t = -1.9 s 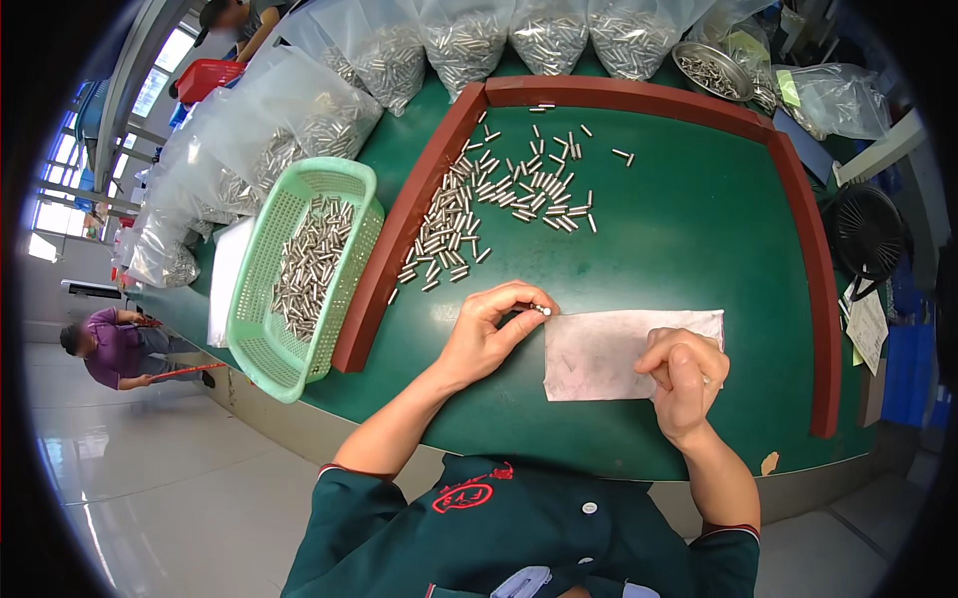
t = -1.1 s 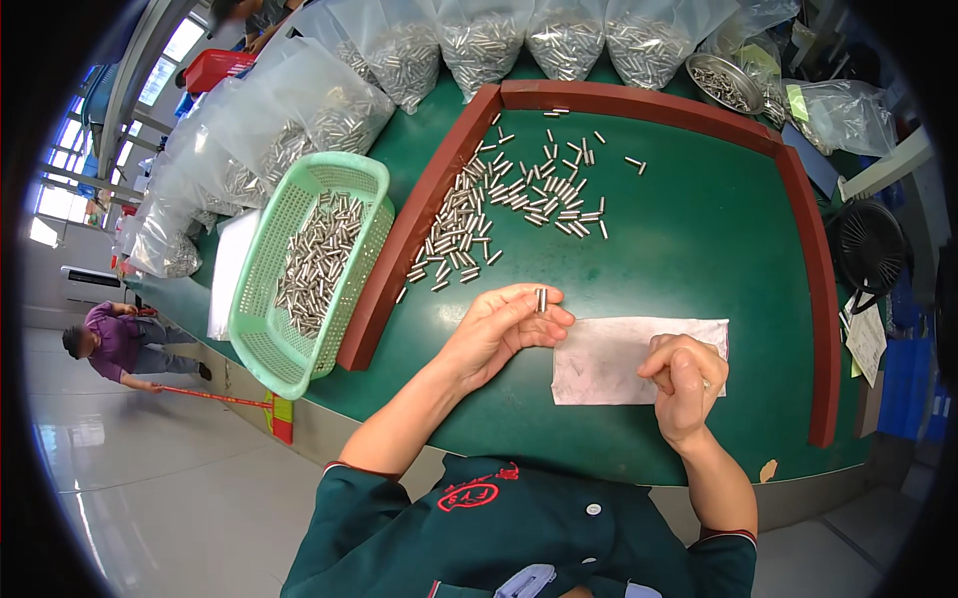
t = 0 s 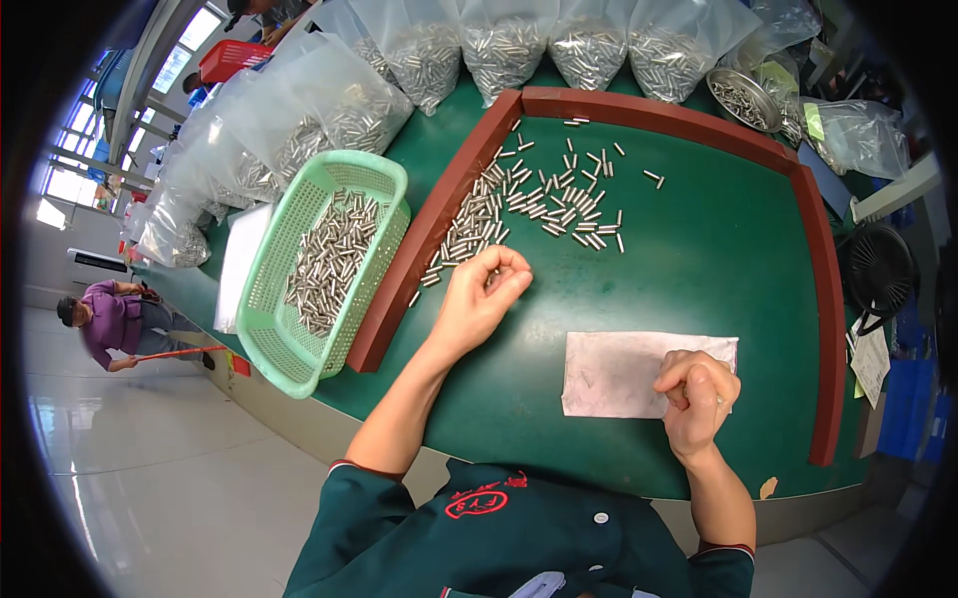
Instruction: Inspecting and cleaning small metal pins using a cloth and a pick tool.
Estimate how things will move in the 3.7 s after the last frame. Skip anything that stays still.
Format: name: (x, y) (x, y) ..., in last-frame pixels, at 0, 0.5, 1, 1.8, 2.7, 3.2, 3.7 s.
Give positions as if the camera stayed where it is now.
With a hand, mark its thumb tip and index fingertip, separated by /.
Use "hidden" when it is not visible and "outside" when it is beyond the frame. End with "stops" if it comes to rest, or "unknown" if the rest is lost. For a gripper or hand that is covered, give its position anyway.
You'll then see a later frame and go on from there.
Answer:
small metal pin: hidden (537, 294) (562, 326) (598, 371) (564, 315) hidden hidden
left hand: (522, 276)/(516, 277) (528, 295)/(532, 293) (597, 370)/(596, 365) (584, 376)/(582, 373) (554, 299)/(567, 316) (578, 249)/(583, 242) (599, 272)/(603, 260)
right hand: (690, 371)/(659, 390) (688, 373)/(658, 392) (739, 348)/(693, 388) unknown

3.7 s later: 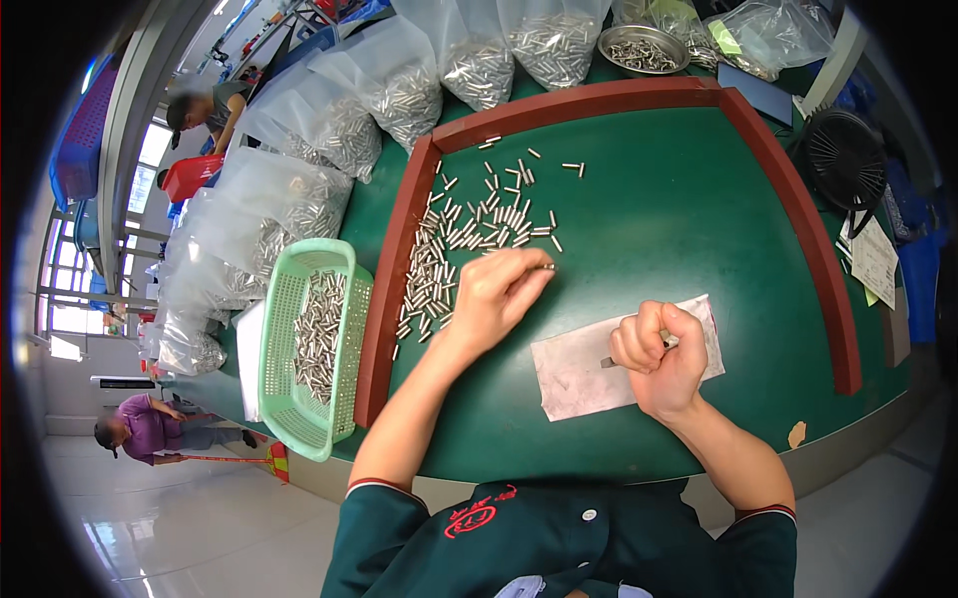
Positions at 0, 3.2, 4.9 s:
small metal pin: (549, 266) (539, 335) (578, 372)
left hand: (538, 277)/(536, 264) (527, 324)/(546, 334) (566, 380)/(560, 378)

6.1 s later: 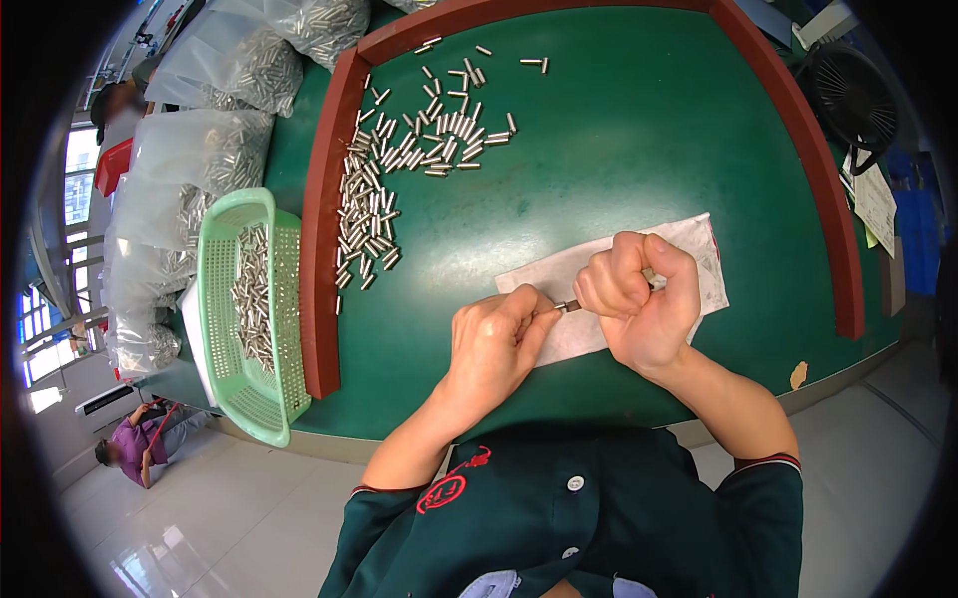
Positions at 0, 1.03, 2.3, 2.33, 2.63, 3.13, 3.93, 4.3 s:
small metal pin: (560, 306) (561, 305) (504, 276) (502, 274) (499, 268) hidden hidden hidden
small metal pin: hidden hidden hidden hidden hidden hidden (400, 260) (475, 224)
left hand: (546, 316)/(533, 319) (547, 314)/(542, 313) (492, 278)/(507, 271) (491, 275)/(509, 269) (485, 263)/(516, 254) (412, 258)/(413, 269) (396, 268)/(401, 269) (460, 226)/(480, 221)

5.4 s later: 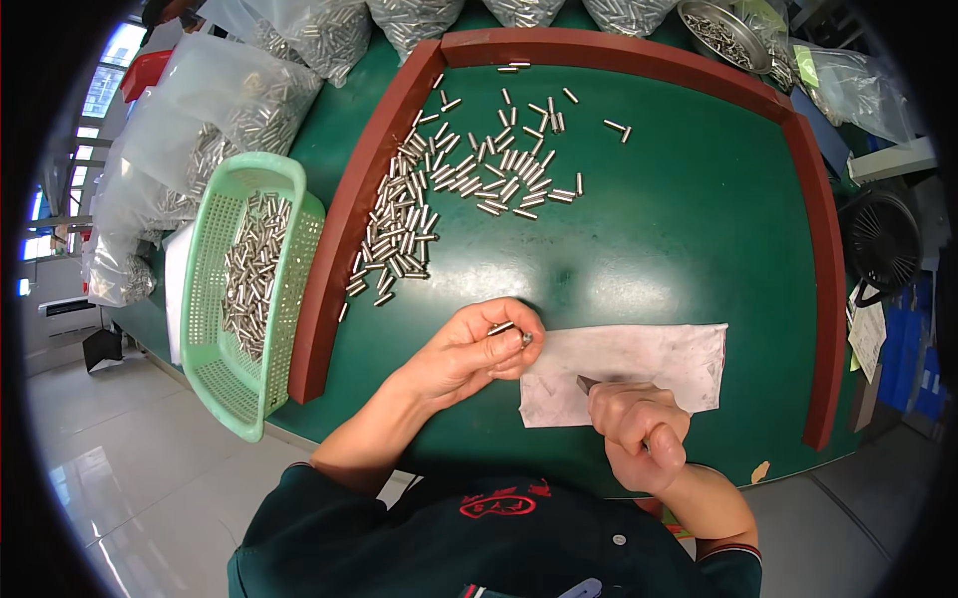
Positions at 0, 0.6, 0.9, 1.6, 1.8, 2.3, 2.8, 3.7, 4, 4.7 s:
metal pick tool: (614, 401) (620, 413) (655, 416) (655, 422) (663, 420) (653, 412) (647, 409) hidden hidden hidden
small metal pin: (527, 338) (540, 351) (554, 378) (552, 371) (556, 370) (536, 338) hidden hidden hidden hidden
left hand: (511, 335)/(532, 341) (528, 355)/(543, 354) (548, 379)/(554, 383) (551, 381)/(545, 369) (555, 379)/(548, 369) (527, 332)/(551, 335) (304, 272)/(325, 271) (437, 301)/(441, 291) (460, 317)/(460, 309) (448, 302)/(446, 296)
right hand: (652, 428)/(636, 445) (674, 419)/(645, 443) (716, 412)/(675, 441) (714, 402)/(674, 436) (720, 405)/(677, 437) (713, 386)/(675, 426) (704, 384)/(672, 422) unknown

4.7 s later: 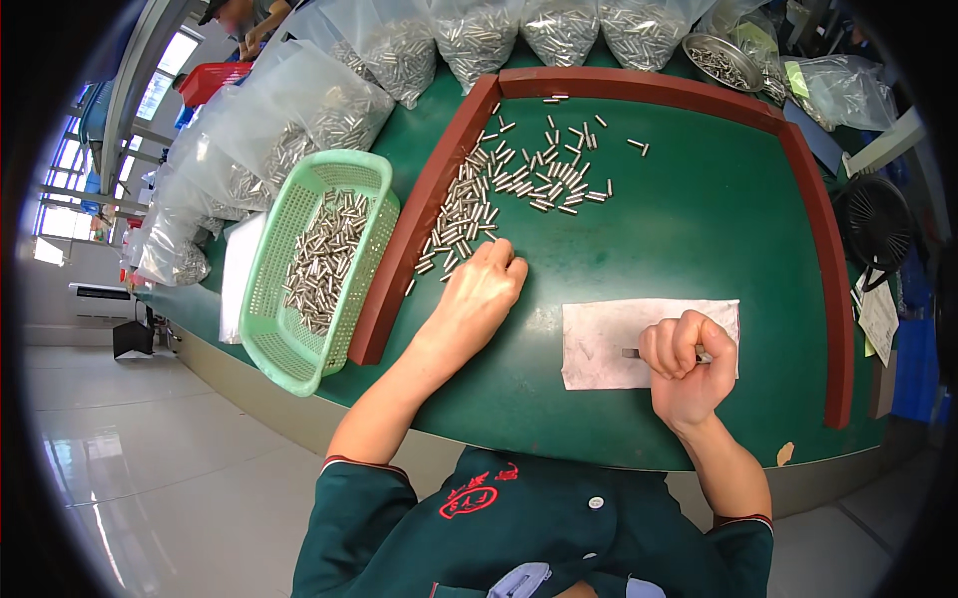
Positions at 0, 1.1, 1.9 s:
left hand: (502, 283)/(502, 277) (532, 276)/(535, 266) (500, 239)/(473, 240)

